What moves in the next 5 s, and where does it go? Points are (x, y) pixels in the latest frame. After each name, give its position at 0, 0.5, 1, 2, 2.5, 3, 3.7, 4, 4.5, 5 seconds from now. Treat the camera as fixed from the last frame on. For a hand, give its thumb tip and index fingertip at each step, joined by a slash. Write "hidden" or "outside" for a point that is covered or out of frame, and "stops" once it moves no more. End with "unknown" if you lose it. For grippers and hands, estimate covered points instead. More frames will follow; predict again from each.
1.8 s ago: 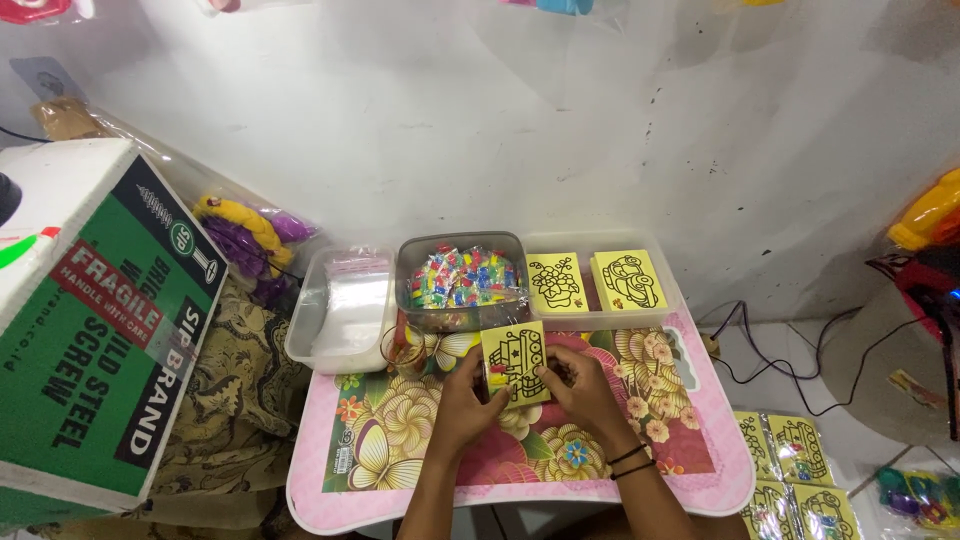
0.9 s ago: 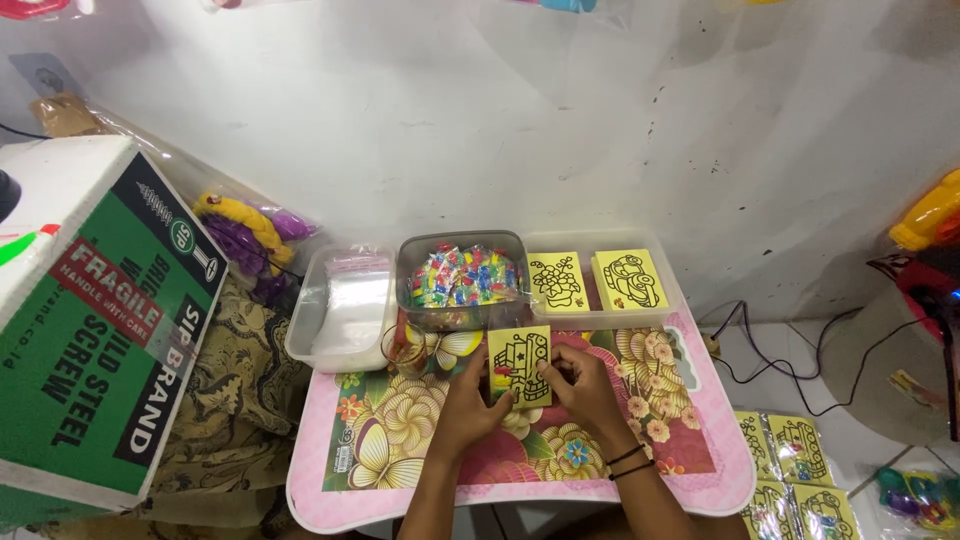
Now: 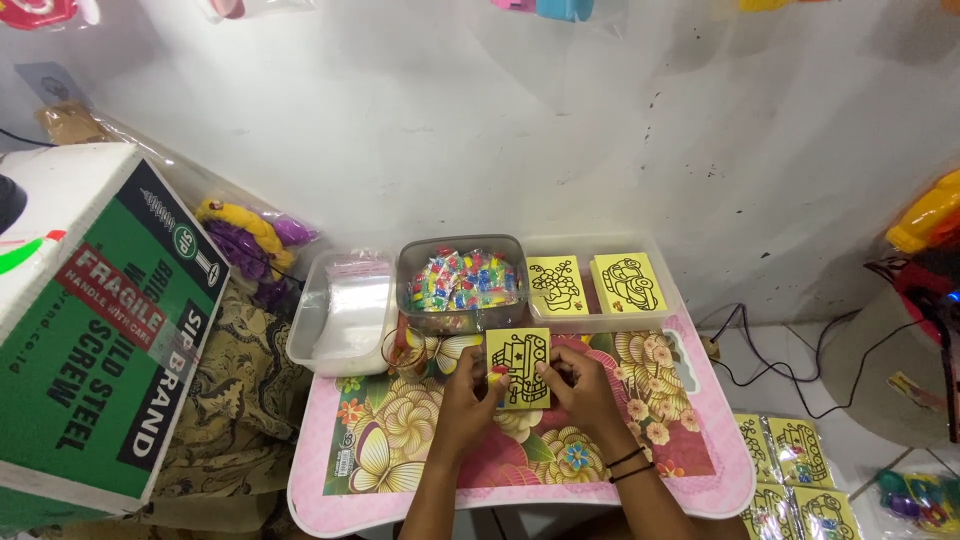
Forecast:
yellow picture card in a clear bag with colorful packets: (518, 369) (517, 369) (518, 372) (521, 369) (521, 383) (522, 396) (523, 397) (522, 398) (520, 401) (531, 408)
left hand: (506, 382)/(497, 351) (510, 383)/(497, 353) (510, 385)/(497, 354) (498, 373)/(494, 363) (497, 371)/(498, 365) (487, 367)/(481, 339) (485, 365)/(491, 359) (487, 366)/(491, 362) (483, 363)/(485, 368) (491, 369)/(494, 364)
right hand: (539, 371)/(538, 374) (538, 372)/(538, 376) (542, 371)/(540, 363) (545, 373)/(544, 371) (544, 380)/(571, 315) (542, 390)/(532, 339) (541, 387)/(539, 350) (542, 392)/(538, 351) (539, 391)/(539, 360) (551, 376)/(547, 367)

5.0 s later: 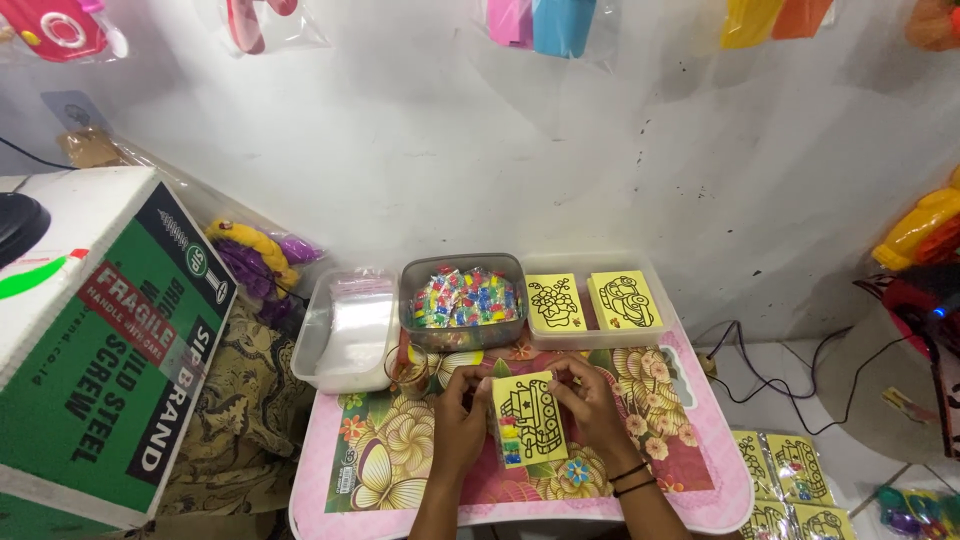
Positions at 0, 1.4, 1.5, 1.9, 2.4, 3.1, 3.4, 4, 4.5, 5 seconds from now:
yellow picture card in a clear bag with colorful packets: (530, 420) (526, 409) (525, 408) (527, 399) (519, 383) (535, 365) (550, 358) (811, 446) outside outside
left hand: (490, 382)/(494, 377) (495, 382)/(499, 393) (494, 381)/(498, 393) (498, 387)/(500, 382) (493, 375)/(498, 381) (504, 368)/(503, 379) (504, 368)/(505, 372) (512, 375)/(511, 380) (495, 372)/(493, 378) (472, 363)/(470, 370)
right hand: (549, 389)/(545, 380) (549, 380)/(545, 375) (547, 386)/(545, 372) (547, 378)/(547, 376) (546, 385)/(544, 362) (559, 368)/(557, 365) (579, 364)/(574, 356) (857, 466)/(853, 457) outside outside

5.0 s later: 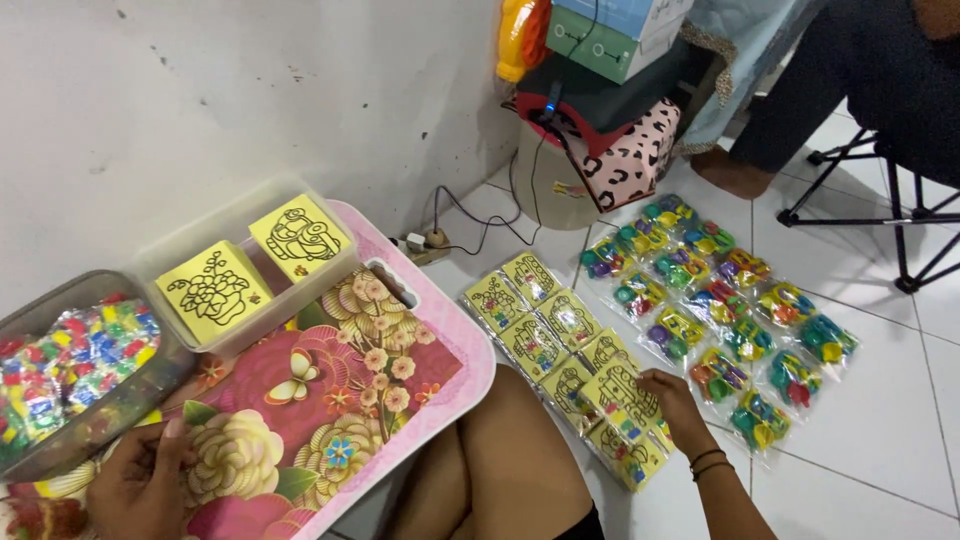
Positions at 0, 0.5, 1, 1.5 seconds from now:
yellow picture card in a clear bag with colorful packets: (624, 397) (642, 418) (638, 420) (634, 409)
right hand: (642, 380)/(635, 388) (649, 419)/(645, 424) (647, 424)/(646, 419) (598, 438)/(612, 403)

